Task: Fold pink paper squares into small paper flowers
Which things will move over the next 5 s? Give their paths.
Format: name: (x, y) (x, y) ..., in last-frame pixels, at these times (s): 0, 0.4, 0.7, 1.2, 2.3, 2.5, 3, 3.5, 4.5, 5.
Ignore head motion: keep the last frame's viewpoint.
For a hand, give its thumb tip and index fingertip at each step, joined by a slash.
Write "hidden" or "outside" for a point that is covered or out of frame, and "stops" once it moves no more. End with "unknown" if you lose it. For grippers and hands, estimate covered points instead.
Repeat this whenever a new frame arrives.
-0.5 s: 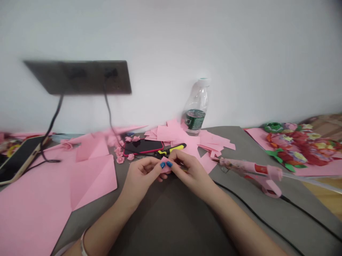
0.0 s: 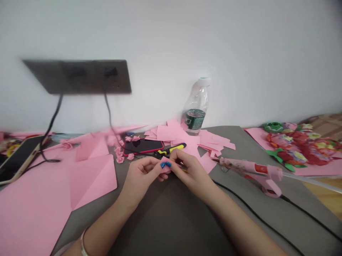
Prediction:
left hand: (167, 163)/(167, 167) (167, 163)/(167, 165) (169, 163)/(166, 169) (168, 162)/(164, 166) (163, 156)/(167, 165) (166, 160)/(166, 165) (164, 159)/(167, 159) (163, 159)/(166, 158) (165, 161)/(167, 161) (165, 161)/(166, 162)
right hand: (166, 160)/(174, 169) (168, 159)/(171, 167) (168, 160)/(172, 170) (168, 159)/(169, 166) (168, 159)/(168, 163) (168, 160)/(167, 165) (170, 159)/(168, 155) (168, 159)/(165, 161) (171, 157)/(171, 156) (166, 159)/(167, 161)

